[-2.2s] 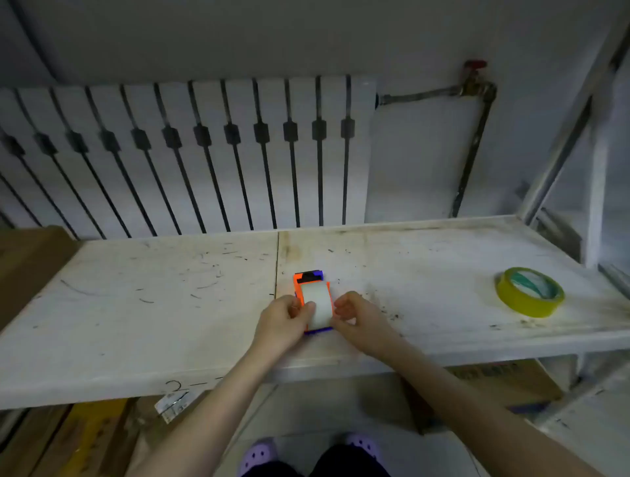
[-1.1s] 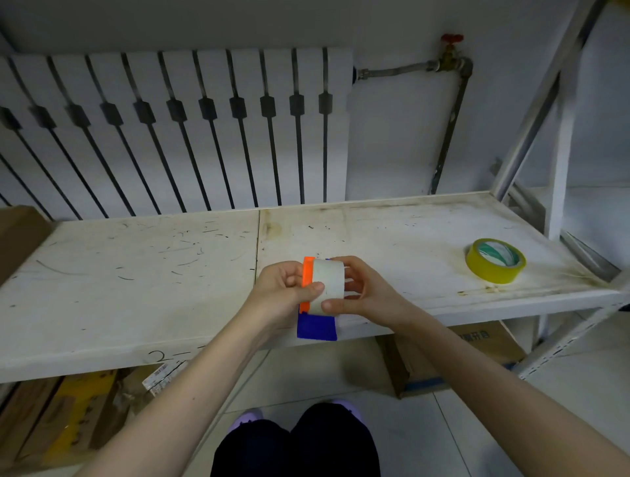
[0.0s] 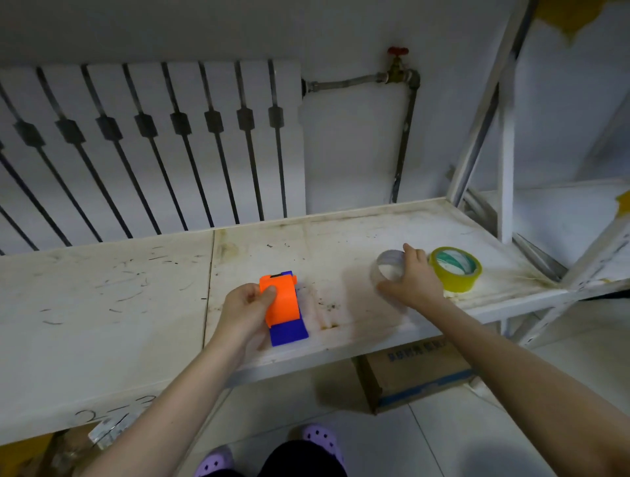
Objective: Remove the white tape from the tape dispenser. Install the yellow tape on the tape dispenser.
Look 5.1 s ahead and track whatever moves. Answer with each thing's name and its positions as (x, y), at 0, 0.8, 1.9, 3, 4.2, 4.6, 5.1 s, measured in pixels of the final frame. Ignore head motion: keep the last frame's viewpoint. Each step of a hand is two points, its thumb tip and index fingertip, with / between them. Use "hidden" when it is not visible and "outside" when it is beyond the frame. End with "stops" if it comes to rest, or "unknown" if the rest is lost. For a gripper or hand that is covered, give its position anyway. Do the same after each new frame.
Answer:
orange and blue tape dispenser: (282, 307) (285, 307) (237, 294) (237, 340) stops
yellow tape roll: (455, 269) (449, 266) (280, 289) (234, 344) (223, 350) stops
left hand: (271, 282)/(273, 297) (277, 299)/(276, 302) (228, 309)/(231, 304) (233, 341)/(244, 332) (206, 370)/(213, 363) (214, 370)/(214, 362) (214, 348)/(219, 351)
right hand: (377, 282)/(406, 245) (428, 270)/(470, 249) (279, 293)/(300, 265) (240, 380)/(250, 312) (225, 345)/(225, 316) (230, 359)/(226, 318) (228, 358)/(227, 315)

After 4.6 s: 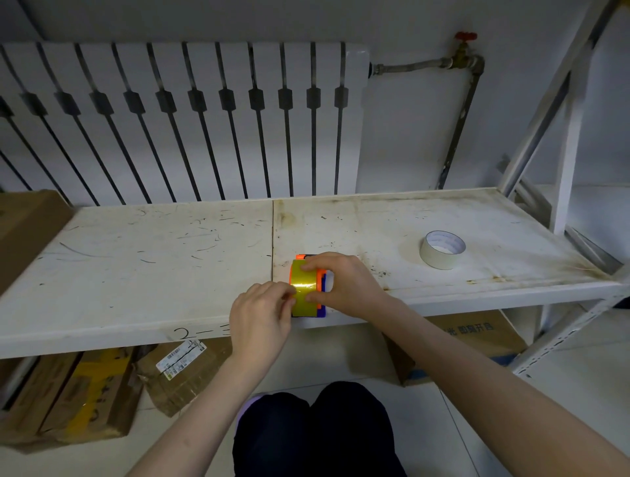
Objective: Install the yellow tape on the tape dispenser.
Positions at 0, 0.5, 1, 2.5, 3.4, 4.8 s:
left hand: (291, 305)/(293, 299) (294, 287)/(298, 290) (292, 291)/(296, 293) (302, 271)/(310, 272) (296, 281)/(301, 279) (291, 277)/(294, 275)
right hand: (305, 298)/(302, 266) (304, 297)/(303, 264) (303, 295)/(306, 260) (302, 315)/(305, 264) (303, 321)/(300, 267) (303, 298)/(313, 250)

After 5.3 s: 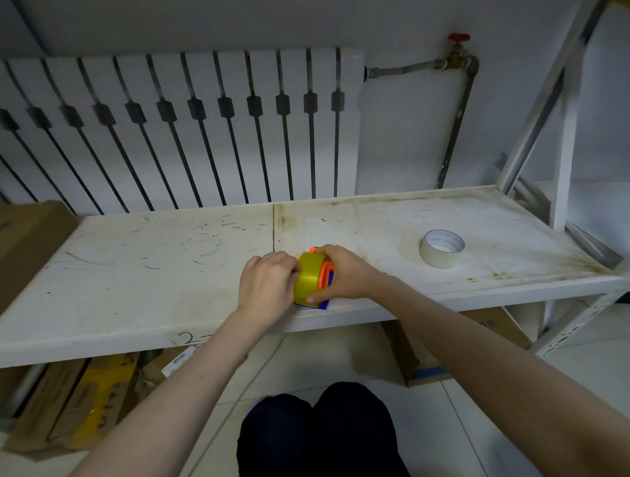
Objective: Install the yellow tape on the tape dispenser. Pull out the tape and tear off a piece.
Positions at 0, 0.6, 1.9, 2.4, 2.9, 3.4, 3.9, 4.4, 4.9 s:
orange and blue tape dispenser: (316, 279) (307, 281) (298, 288) (293, 277) (294, 279) (291, 295) (299, 296) (298, 295) (292, 296)
yellow tape roll: (309, 278) (301, 278) (295, 278) (293, 269) (283, 277) (283, 278) (282, 289) stops
left hand: (290, 279)/(293, 279) (269, 288)/(279, 278) (310, 282)/(303, 266) (309, 279)/(300, 261) (293, 287)/(280, 263) (301, 274)/(286, 261) (301, 285)/(281, 265) (302, 283)/(282, 266) (297, 281)/(279, 260)
right hand: (306, 299)/(314, 254) (300, 292)/(304, 252) (304, 253)/(306, 257) (301, 247)/(298, 252) (320, 252)/(315, 259) (288, 245)/(289, 246) (342, 247)/(343, 249) (325, 240)/(326, 240) (360, 215)/(363, 213)

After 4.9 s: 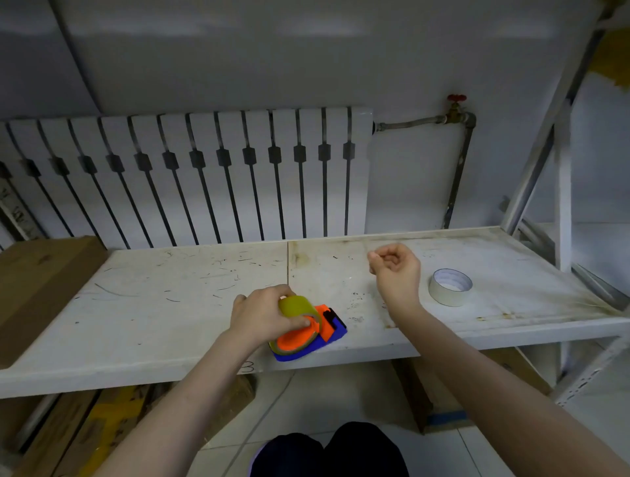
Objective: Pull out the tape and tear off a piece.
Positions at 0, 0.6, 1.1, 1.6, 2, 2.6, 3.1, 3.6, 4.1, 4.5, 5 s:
orange and blue tape dispenser: (307, 330) (297, 324) (309, 321) (312, 322) (306, 326) (295, 326) (298, 324) (295, 325) (295, 324) (297, 325) (287, 328)
yellow tape roll: (294, 323) (280, 319) (271, 315) (283, 314) (293, 313) (280, 323) (261, 315) (260, 316) (260, 317) (263, 319) (268, 322)
left hand: (313, 316)/(295, 295) (288, 315)/(281, 287) (314, 323)/(315, 308) (311, 323)/(310, 296) (295, 318)/(301, 295) (287, 326)/(293, 279) (304, 326)/(308, 317) (290, 323)/(297, 323) (292, 327)/(304, 320) (291, 333)/(306, 306) (298, 339)/(305, 316)
right hand: (372, 255)/(375, 254) (368, 293)/(370, 294) (360, 304)/(371, 304) (364, 295)/(372, 294) (365, 267)/(371, 269) (385, 293)/(391, 297) (375, 320)/(387, 315) (370, 325)/(380, 316) (373, 325)/(380, 316) (371, 306)/(380, 300) (366, 302)/(368, 294)

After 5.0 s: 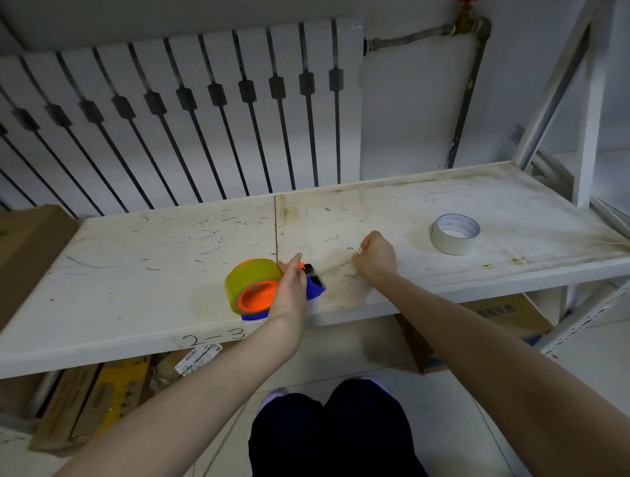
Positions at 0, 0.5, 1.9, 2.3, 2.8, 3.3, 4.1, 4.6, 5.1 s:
orange and blue tape dispenser: (276, 291) (276, 288) (293, 271) (294, 260) (295, 262) (296, 265) (305, 262) (311, 260) (325, 254)
yellow tape roll: (254, 287) (254, 285) (244, 290) (288, 270) (287, 270) (288, 278) (296, 278) (314, 285) (333, 275)
left hand: (288, 303)/(296, 277) (284, 303)/(298, 271) (321, 270)/(299, 246) (312, 270)/(284, 242) (313, 275)/(287, 243) (316, 271)/(282, 241) (321, 265)/(286, 233) (310, 234)/(278, 226) (311, 220)/(295, 235)
right hand: (362, 257)/(364, 248) (369, 258)/(370, 248) (366, 224)/(379, 212) (352, 196)/(363, 176) (350, 219)/(361, 208) (316, 254)/(325, 248) (316, 247)/(320, 263) (342, 232)/(340, 232) (319, 306)/(340, 230)

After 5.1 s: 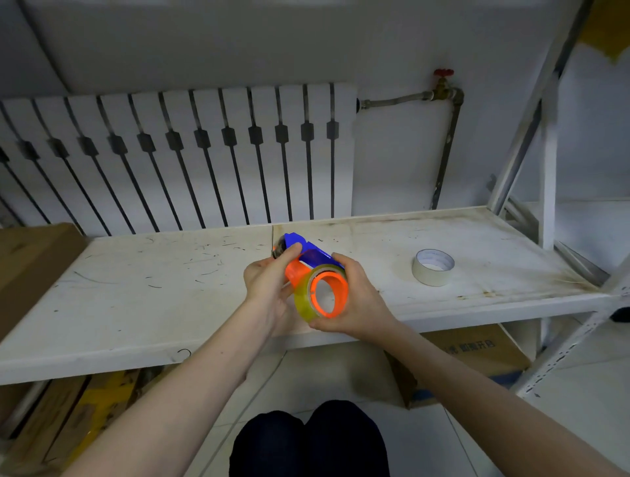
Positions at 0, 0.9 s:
orange and blue tape dispenser: (314, 275) (397, 266)
yellow tape roll: (320, 294) (394, 284)
left hand: (303, 246)/(289, 257) (332, 265)/(326, 263)
right hand: (306, 320)/(328, 256) (378, 277)/(418, 262)

